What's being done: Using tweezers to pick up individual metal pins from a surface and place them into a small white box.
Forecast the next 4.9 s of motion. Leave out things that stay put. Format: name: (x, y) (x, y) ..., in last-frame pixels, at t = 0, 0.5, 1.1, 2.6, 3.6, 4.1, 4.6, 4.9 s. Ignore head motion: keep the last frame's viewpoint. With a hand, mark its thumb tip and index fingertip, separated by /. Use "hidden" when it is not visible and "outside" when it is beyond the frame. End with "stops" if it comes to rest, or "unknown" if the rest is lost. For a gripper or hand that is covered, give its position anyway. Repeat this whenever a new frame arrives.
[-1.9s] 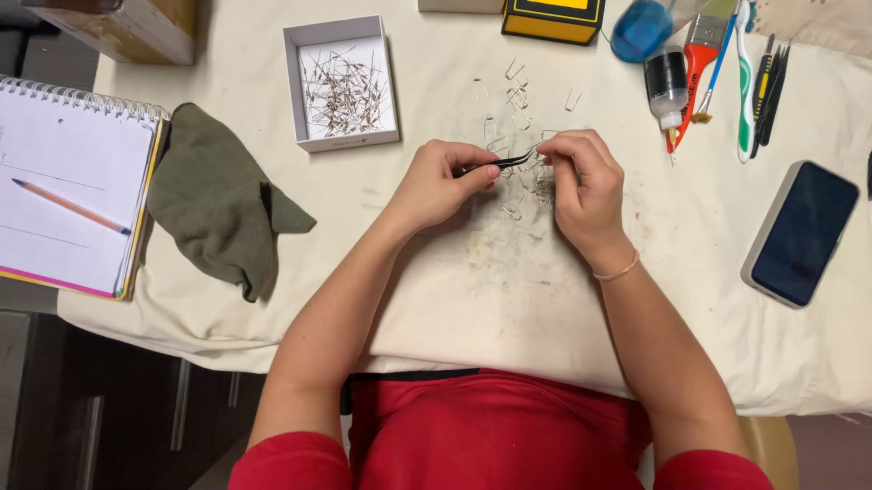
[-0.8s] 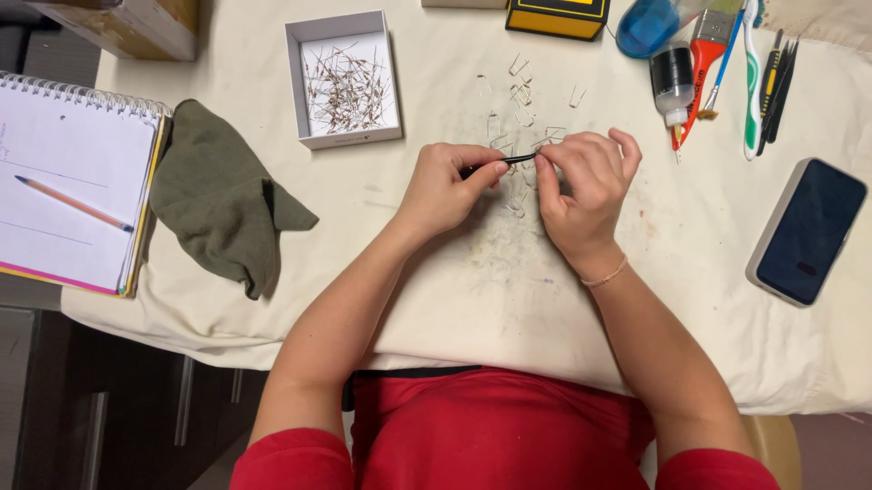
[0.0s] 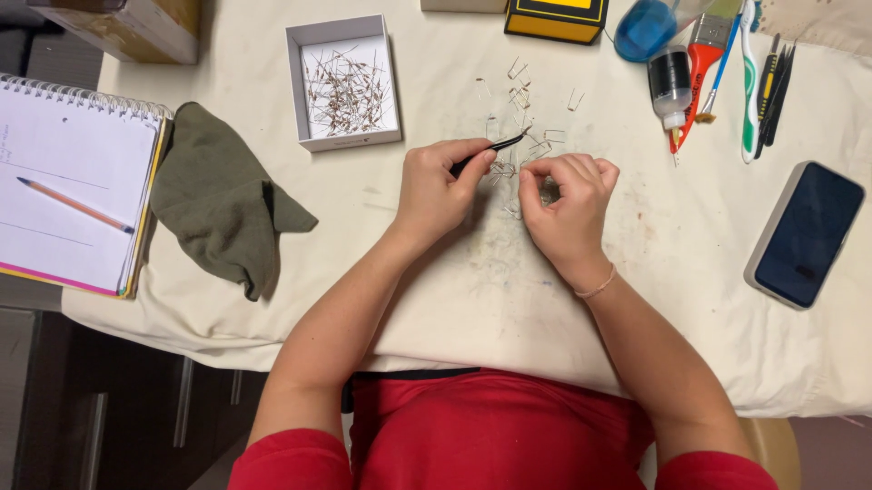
black curved tweezers: (492, 148) (505, 167) (502, 166) (370, 89) (495, 160) (498, 161) (493, 157) (492, 155)
thin metal pin: (525, 140) (527, 161) (523, 161) hidden hidden hidden hidden hidden
thin metal pin: hidden hidden hidden (530, 166) (542, 150) (539, 152) (538, 145) (533, 143)
left hand: (488, 154)/(495, 145) (501, 173)/(507, 169) (496, 170)/(504, 168) (362, 83)/(374, 80) (495, 167)/(506, 154) (492, 167)/(506, 158) (491, 159)/(503, 154) (490, 159)/(502, 154)
right hand: (523, 169)/(524, 174) (533, 156)/(531, 140) (529, 157)/(523, 154) (535, 162)/(532, 166) (559, 144)/(554, 145) (554, 146)/(549, 147) (551, 151)/(556, 140) (531, 160)/(543, 147)

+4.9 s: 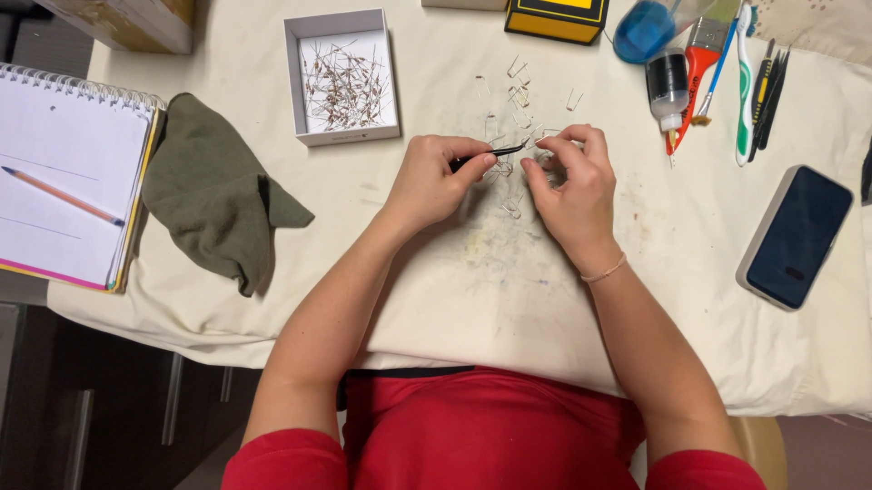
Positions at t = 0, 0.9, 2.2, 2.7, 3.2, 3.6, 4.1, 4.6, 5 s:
black curved tweezers: (489, 154) (497, 161) (502, 165) (500, 165) (493, 154) (428, 90) (361, 80) (389, 79) (479, 120)
thin metal pin: (530, 143) (532, 155) (522, 162) (522, 162) (527, 141) (444, 60) hidden hidden hidden
thin metal pin: hidden hidden hidden hidden hidden hidden hidden (507, 174) (521, 159)
left hand: (487, 157)/(499, 153) (495, 165)/(505, 157) (492, 170)/(498, 168) (491, 168)/(497, 169) (491, 158)/(500, 151) (427, 99)/(435, 91) (353, 76)/(370, 77) (381, 77)/(405, 78) (478, 128)/(484, 127)
right hand: (528, 160)/(540, 147) (532, 154)/(534, 160) (525, 162)/(519, 153) (525, 162)/(522, 153) (529, 160)/(525, 159) (543, 152)/(537, 154) (510, 176)/(521, 167) (509, 177)/(514, 180) (521, 163)/(528, 161)

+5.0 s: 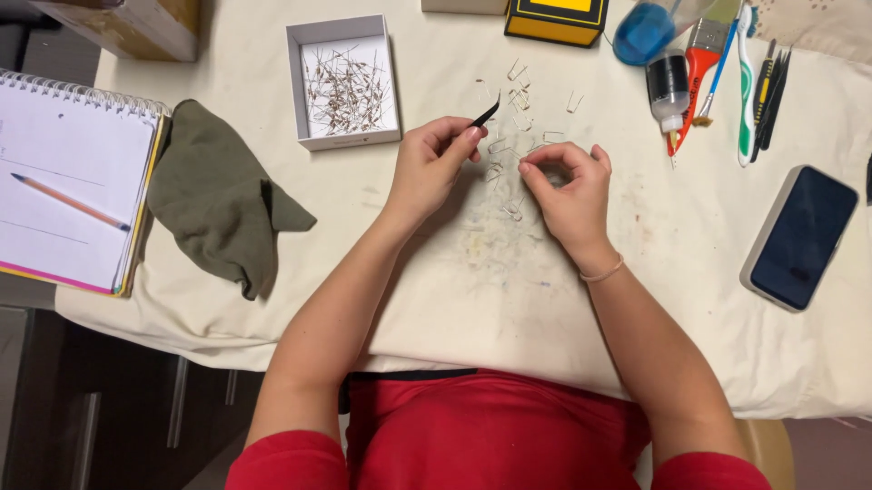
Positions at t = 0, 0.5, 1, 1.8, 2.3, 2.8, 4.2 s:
black curved tweezers: (478, 122) (483, 125) (485, 141) (492, 160) (500, 164) stops
thin metal pin: (520, 161) (539, 147) (529, 169) (506, 164) (542, 141) (536, 154) (527, 163)
left hand: (478, 130)/(483, 130) (480, 133)/(488, 133) (501, 163)/(497, 140) (501, 167)/(502, 156) stops
right hand: (521, 165)/(528, 163) (545, 152)/(548, 132) (537, 163)/(540, 156) (508, 174)/(510, 163) (557, 141)/(553, 147) (546, 151)/(544, 150) (520, 177)/(522, 183)

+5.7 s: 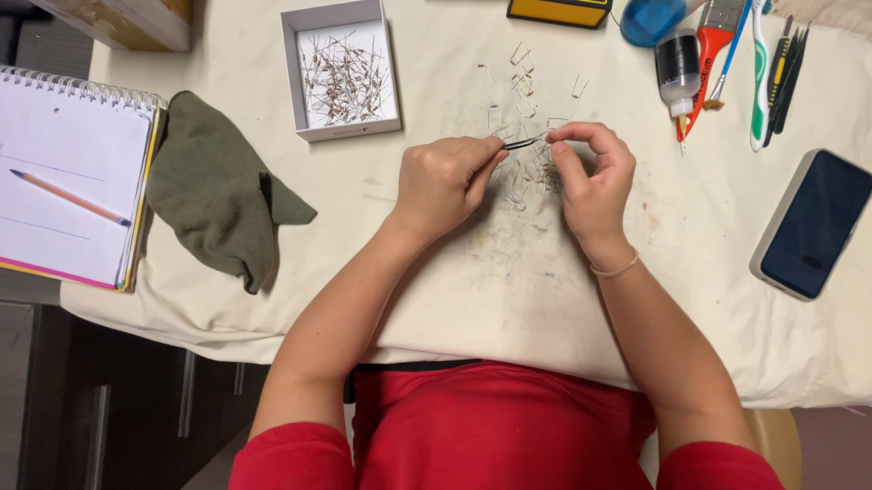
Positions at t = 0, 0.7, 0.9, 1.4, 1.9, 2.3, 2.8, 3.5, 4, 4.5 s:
black curved tweezers: (503, 148) (506, 160) (506, 158) (507, 158) (511, 165) (475, 116) (369, 82) (499, 140) (502, 154) (503, 154)
thin metal pin: (541, 137) (528, 157) (522, 155) (529, 151) (539, 157) (499, 97) hidden hidden hidden hidden
thin metal pin: hidden hidden hidden hidden hidden hidden (540, 162) (553, 130) (544, 142) (543, 141)
left hand: (498, 152)/(504, 149) (494, 162)/(501, 162) (497, 161)/(500, 162) (497, 161)/(500, 165) (500, 166)/(504, 169) (474, 120)/(479, 124) (357, 74)/(375, 73) (502, 146)/(510, 135) (506, 157)/(511, 145) (505, 159)/(510, 147)
right hand: (557, 143)/(551, 140) (528, 160)/(523, 153) (519, 157)/(523, 152) (528, 146)/(534, 148) (542, 141)/(546, 148) (594, 117)/(578, 115) (542, 165)/(552, 176) (560, 132)/(558, 124) (554, 140)/(547, 139) (557, 141)/(555, 139)

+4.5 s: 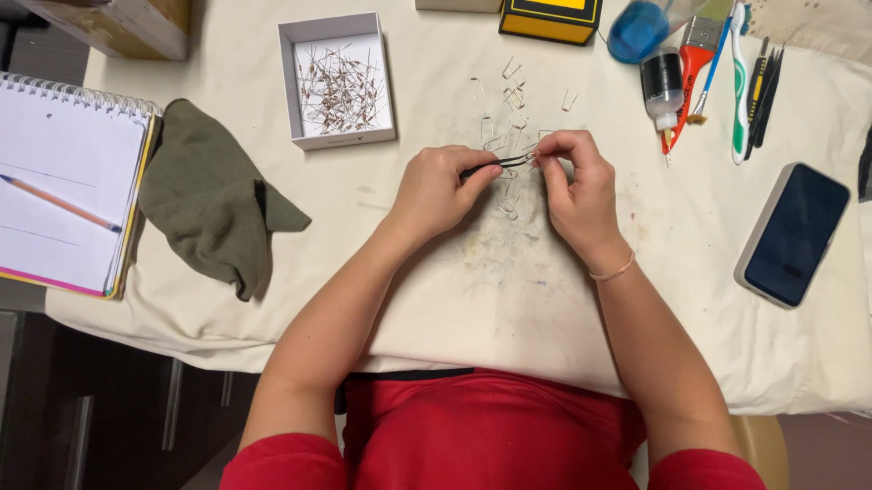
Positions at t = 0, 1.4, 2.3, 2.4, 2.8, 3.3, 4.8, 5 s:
black curved tweezers: (495, 163) (491, 162) (491, 157) (490, 158) (496, 162) (497, 166) (354, 79) (351, 80)
left hand: (496, 168)/(501, 157) (490, 164)/(498, 160) (493, 160)/(499, 156) (491, 160)/(497, 158) (492, 166)/(499, 163) (493, 170)/(497, 169) (349, 75)/(363, 74) (342, 74)/(359, 69)
right hand: (547, 151)/(545, 150) (534, 150)/(545, 144) (520, 169)/(521, 171) (515, 171)/(517, 174) (530, 158)/(523, 145) (522, 163)/(515, 151) (515, 170)/(519, 163) (497, 184)/(510, 175)

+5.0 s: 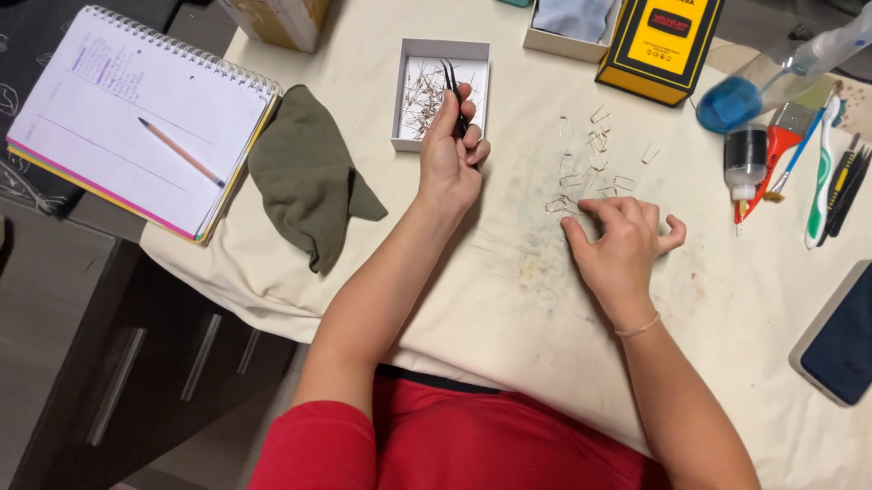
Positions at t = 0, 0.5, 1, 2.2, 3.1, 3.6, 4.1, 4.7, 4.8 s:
black curved tweezers: (455, 98) (521, 118) (573, 178) (569, 189) (569, 198) (573, 202) stops
thin metal pin: hidden (592, 204) (610, 191) (606, 191) (603, 200) (605, 202) (619, 189) (610, 198) (613, 199)
left hand: (450, 91)/(464, 89) (519, 117)/(530, 120) (578, 184)/(582, 175) (573, 195)/(581, 182) (568, 200)/(573, 193) (574, 203)/(581, 200) stops
right hand: (567, 217)/(580, 211) (590, 205)/(598, 202) (616, 191)/(621, 180) (629, 190)/(619, 185) (616, 195)/(607, 193) (620, 190)/(610, 199) (624, 191)/(644, 177) (613, 196)/(615, 204) (614, 200)/(613, 208)

